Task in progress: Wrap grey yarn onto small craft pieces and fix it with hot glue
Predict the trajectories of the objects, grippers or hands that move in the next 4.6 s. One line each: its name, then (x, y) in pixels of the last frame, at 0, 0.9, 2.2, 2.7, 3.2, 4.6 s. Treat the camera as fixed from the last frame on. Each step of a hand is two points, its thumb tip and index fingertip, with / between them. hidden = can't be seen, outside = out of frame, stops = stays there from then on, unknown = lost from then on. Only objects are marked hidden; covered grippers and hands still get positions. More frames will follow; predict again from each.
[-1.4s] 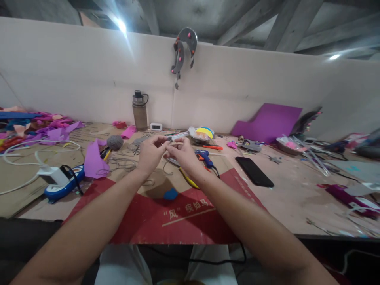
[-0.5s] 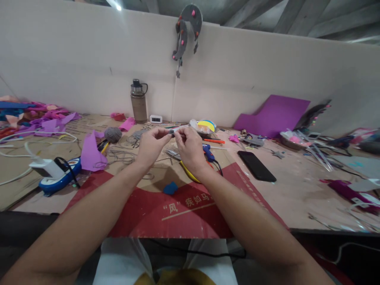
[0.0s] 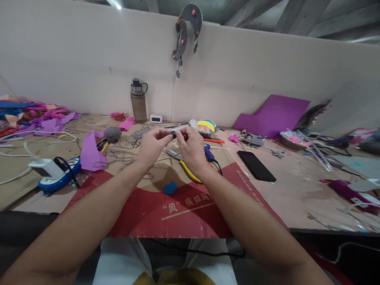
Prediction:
left hand: (174, 136)/(173, 134) (178, 138)/(175, 138) (172, 135)/(170, 136) (176, 136)/(174, 137) (176, 142)/(175, 145) (176, 139)/(173, 142)
right hand: (177, 130)/(176, 136) (179, 132)/(178, 138) (174, 137)/(174, 142) (176, 135)/(177, 136) (177, 142)/(178, 144) (178, 141)/(177, 142)

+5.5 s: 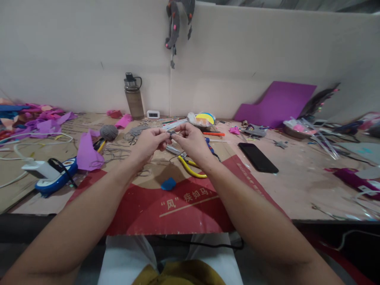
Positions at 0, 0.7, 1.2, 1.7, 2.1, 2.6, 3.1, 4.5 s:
small grey yarn-wrapped craft piece: (171, 135) (171, 134) (171, 136) (160, 127) (147, 121) (151, 123) (156, 125) (160, 128)
blue hot glue gun: (209, 145) (209, 145) (209, 145) (209, 145) (209, 145) (203, 132) (199, 122) (184, 129)
left hand: (172, 134)/(170, 139) (173, 135)/(170, 136) (171, 135)/(170, 137) (159, 127)/(159, 129) (146, 120)/(148, 122) (152, 121)/(151, 124) (156, 125)/(156, 130) (159, 128)/(158, 132)
right hand: (172, 135)/(175, 132) (174, 134)/(175, 137) (173, 133)/(174, 137) (167, 140)/(165, 144) (153, 161)/(156, 168) unknown

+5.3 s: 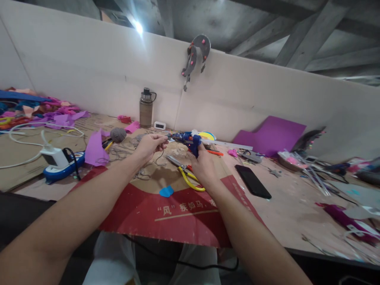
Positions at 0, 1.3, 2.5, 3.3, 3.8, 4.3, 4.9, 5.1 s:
blue hot glue gun: (191, 141) (202, 132) (193, 136) (193, 135) (199, 134) (198, 147) (203, 148) (203, 148)
right hand: (189, 152)/(190, 141) (197, 145)/(199, 142) (194, 147)/(193, 136) (194, 147)/(193, 136) (196, 147)/(197, 144) (201, 148)/(203, 147) (173, 140)/(175, 139) (175, 139)/(175, 141)

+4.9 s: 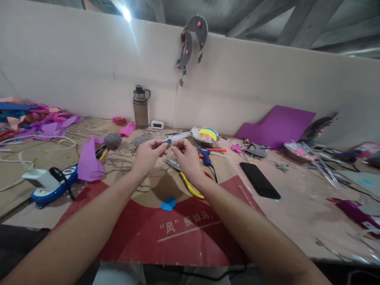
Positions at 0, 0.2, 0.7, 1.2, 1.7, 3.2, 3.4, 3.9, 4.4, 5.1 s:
small grey yarn-wrapped craft piece: (169, 142) (170, 143) (171, 144) (170, 147) (171, 148) stops
left hand: (169, 143)/(168, 145) (170, 144)/(169, 144) (172, 146)/(170, 146) (171, 148)/(169, 148) (172, 150)/(171, 151) (169, 153)/(166, 154) (170, 151)/(167, 154) (171, 150)/(168, 153) (174, 152)/(171, 154) (171, 151)/(167, 154)
right hand: (172, 146)/(174, 145) (174, 145)/(174, 147) (176, 144)/(177, 149) (175, 146)/(176, 151) (174, 147)/(174, 148) (175, 154)/(174, 155) (174, 153)/(175, 155) (173, 151)/(176, 156) (174, 151)/(175, 153) (171, 153)/(172, 153)

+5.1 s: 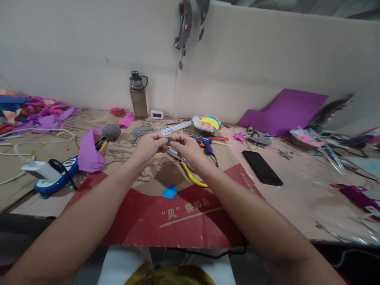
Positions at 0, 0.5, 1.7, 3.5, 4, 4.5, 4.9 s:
small grey yarn-wrapped craft piece: (169, 140) (171, 140) (170, 142) (151, 127) (148, 125) (149, 121) (148, 128)
scissors with yellow and red handles: (188, 168) (188, 168) (188, 168) hidden (170, 154) (171, 155) (169, 149)
left hand: (170, 140)/(166, 143) (172, 139)/(170, 141) (172, 139)/(170, 145) (152, 127)/(150, 130) (147, 123)/(145, 125) (149, 123)/(146, 127) (151, 125)/(147, 127)

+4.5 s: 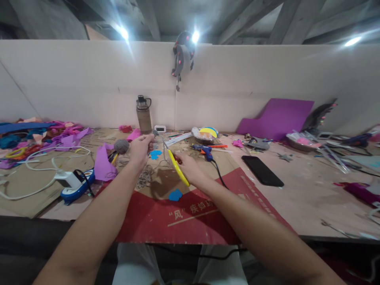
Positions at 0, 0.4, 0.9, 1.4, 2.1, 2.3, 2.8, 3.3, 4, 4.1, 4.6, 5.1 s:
small grey yarn-wrapped craft piece: (155, 134) (154, 140) (156, 139) (160, 139) (161, 138) (162, 139) (162, 139) (164, 137) (177, 144) (174, 143) (174, 144) (171, 145)
scissors with yellow and red handles: (175, 162) (173, 156) (175, 155) (179, 154) (180, 154) (181, 155) (181, 155) (185, 161) (190, 170) stops
left hand: (155, 135)/(153, 139) (157, 137)/(153, 139) (159, 138)/(156, 138) (160, 140)/(160, 141) (161, 139)/(161, 142) (160, 139)/(161, 142) (161, 140)/(161, 142) (163, 138)/(161, 140) (176, 145)/(174, 148) (173, 143)/(171, 147) (173, 145)/(169, 148) (171, 145)/(168, 149)
right hand: (172, 162)/(168, 160) (178, 163)/(176, 150) (183, 162)/(178, 147) (186, 162)/(180, 147) (186, 160)/(182, 147) (186, 160)/(183, 148) (187, 160)/(182, 148) (190, 164)/(185, 159) (199, 142)/(195, 146) (204, 150)/(206, 152) (203, 156)/(205, 156) unknown

